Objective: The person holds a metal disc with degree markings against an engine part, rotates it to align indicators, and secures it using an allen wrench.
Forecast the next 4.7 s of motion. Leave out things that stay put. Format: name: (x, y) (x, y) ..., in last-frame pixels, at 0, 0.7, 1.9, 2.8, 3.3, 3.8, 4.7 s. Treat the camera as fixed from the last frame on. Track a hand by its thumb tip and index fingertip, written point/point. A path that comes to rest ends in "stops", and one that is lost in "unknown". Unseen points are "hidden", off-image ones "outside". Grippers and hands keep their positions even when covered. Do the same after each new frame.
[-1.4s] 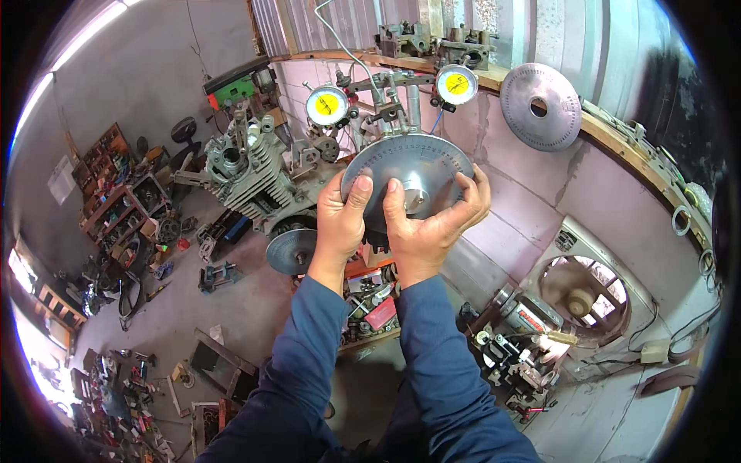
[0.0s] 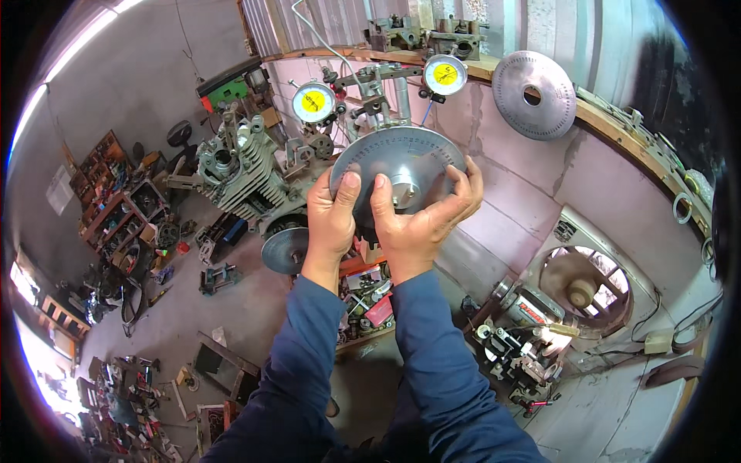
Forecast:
metal degree wheel with center hub: (397, 178) (399, 178) (395, 177) (403, 176) (402, 177) (400, 175) (388, 203)
left hand: (349, 175)/(358, 166) (353, 174)/(361, 168) (339, 173)/(348, 159) (354, 172)/(361, 162) (373, 175)/(370, 161) (375, 171)/(372, 158) (353, 161)/(350, 139)
right hand: (381, 179)/(453, 165) (382, 179)/(452, 166) (382, 178)/(452, 164) (402, 180)/(458, 171) (404, 186)/(423, 190) (408, 189)/(419, 189) (460, 247)/(472, 245)

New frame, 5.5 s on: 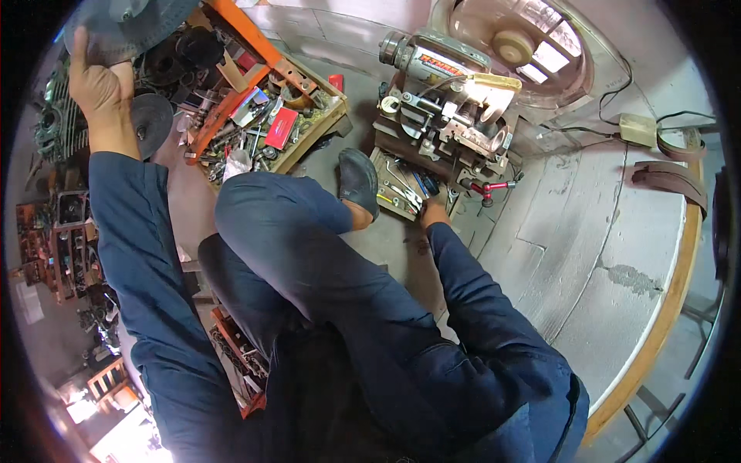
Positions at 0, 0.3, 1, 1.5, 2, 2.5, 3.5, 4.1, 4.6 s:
metal degree wheel with center hub: (130, 16) (128, 19) outside outside outside outside outside outside outside
allen wrench: hidden hidden (364, 171) (128, 33) (130, 46) (123, 39) (105, 79) (158, 35) (182, 14)
right hand: (423, 208)/(423, 207) (410, 179)/(410, 181) (381, 161)/(380, 153) (160, 72)/(190, 59) (161, 94)/(164, 75) (147, 70)/(144, 67) (124, 117)/(118, 110) (159, 48)/(166, 44) (153, 34)/(158, 39)

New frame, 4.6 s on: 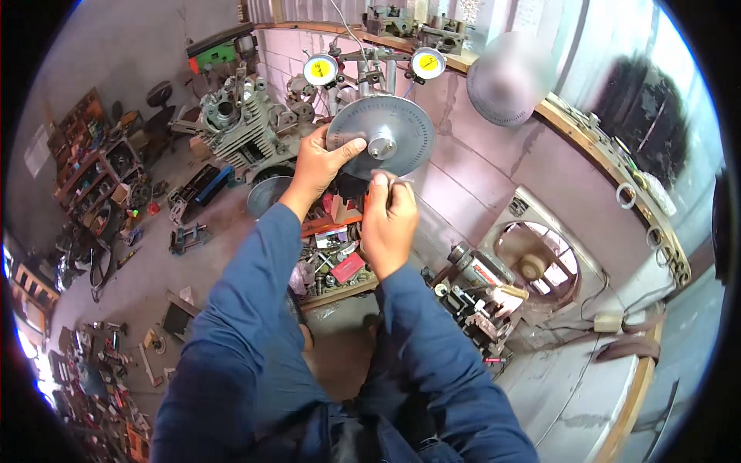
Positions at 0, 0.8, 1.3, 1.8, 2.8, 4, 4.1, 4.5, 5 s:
allen wrench: (398, 181) (401, 173) (400, 180) (394, 179) (397, 177) (399, 176) (402, 176) (406, 177) (388, 191)
left hand: (361, 141)/(355, 128) (361, 139)/(360, 127) (368, 134)/(363, 115) (371, 146)/(372, 126) (372, 142)/(371, 124) (368, 115)/(358, 109) stops
right hand: (379, 176)/(374, 178) (375, 155)/(396, 137) (370, 156)/(389, 146) (364, 161)/(384, 149) (365, 158)/(388, 147) (367, 156)/(393, 151) (368, 155)/(394, 151) (379, 152)/(394, 150) (366, 160)/(379, 158)

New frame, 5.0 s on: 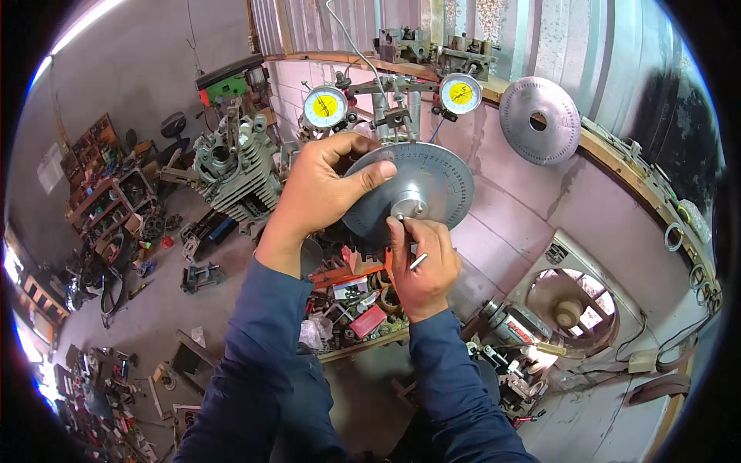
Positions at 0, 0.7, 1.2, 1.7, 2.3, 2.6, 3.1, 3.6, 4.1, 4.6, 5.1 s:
allen wrench: (418, 262) (453, 250) (440, 242) (442, 247) (483, 217) (483, 215) (479, 214) (491, 233) (428, 239) (426, 233) (427, 233)
left hand: (392, 171)/(383, 162) (404, 169)/(392, 162) (404, 164)/(394, 163) (402, 167)/(394, 164) (403, 168)/(392, 166) (403, 168)/(392, 169) (398, 165)/(389, 165) (400, 167)/(389, 165) (399, 166)/(390, 165) (375, 169)/(375, 171) (359, 184)/(362, 186)
right hand: (391, 222)/(407, 221) (418, 215)/(426, 213) (396, 219)/(427, 197) (403, 215)/(428, 206) (457, 198)/(449, 201) (456, 196)/(449, 201) (453, 195)/(446, 204) (451, 201)/(462, 210) (392, 217)/(424, 194) stops

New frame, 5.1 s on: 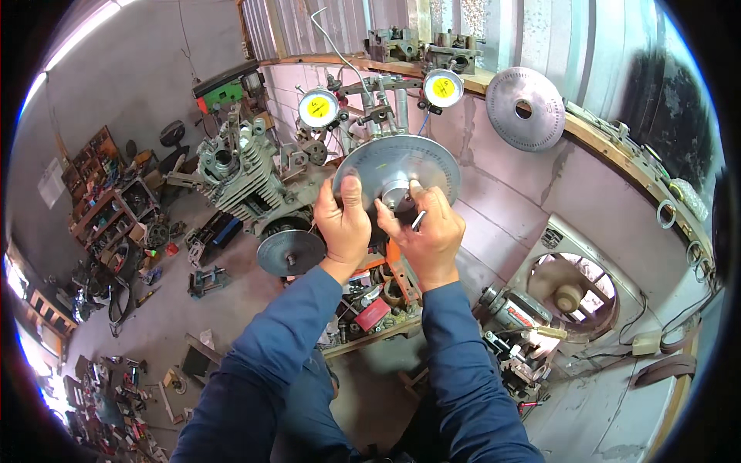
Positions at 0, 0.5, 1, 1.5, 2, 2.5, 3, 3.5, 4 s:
allen wrench: (418, 220) (419, 220) (418, 230) (434, 234) (432, 234) (421, 245) (419, 243) (422, 242) (428, 241)
left hand: (352, 178)/(355, 180) (346, 185)/(349, 179) (379, 184)/(376, 156) (399, 197)/(397, 157) (398, 198)/(398, 157) (391, 195)/(390, 159) (388, 193)/(383, 160) (390, 192)/(383, 159) (384, 177)/(382, 164)
right hand: (383, 204)/(412, 187) (381, 205)/(412, 185) (379, 209)/(411, 186) (393, 209)/(423, 183) (395, 210)/(421, 181) (384, 214)/(410, 204) stops

